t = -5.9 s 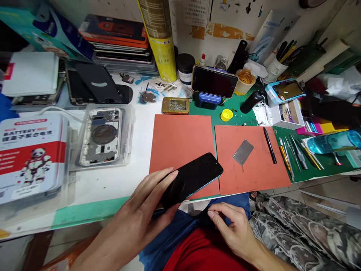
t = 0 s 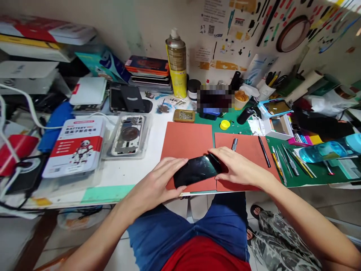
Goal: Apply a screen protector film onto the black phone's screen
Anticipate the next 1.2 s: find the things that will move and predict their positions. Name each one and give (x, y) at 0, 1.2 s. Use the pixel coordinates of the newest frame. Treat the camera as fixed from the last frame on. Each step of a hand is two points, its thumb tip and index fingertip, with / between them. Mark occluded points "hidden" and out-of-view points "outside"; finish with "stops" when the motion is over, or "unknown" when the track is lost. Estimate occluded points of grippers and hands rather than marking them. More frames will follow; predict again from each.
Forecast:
small gray screwdriver: (235, 144) (231, 153)
right hand: (217, 176)/(206, 152) (231, 145)/(235, 145)

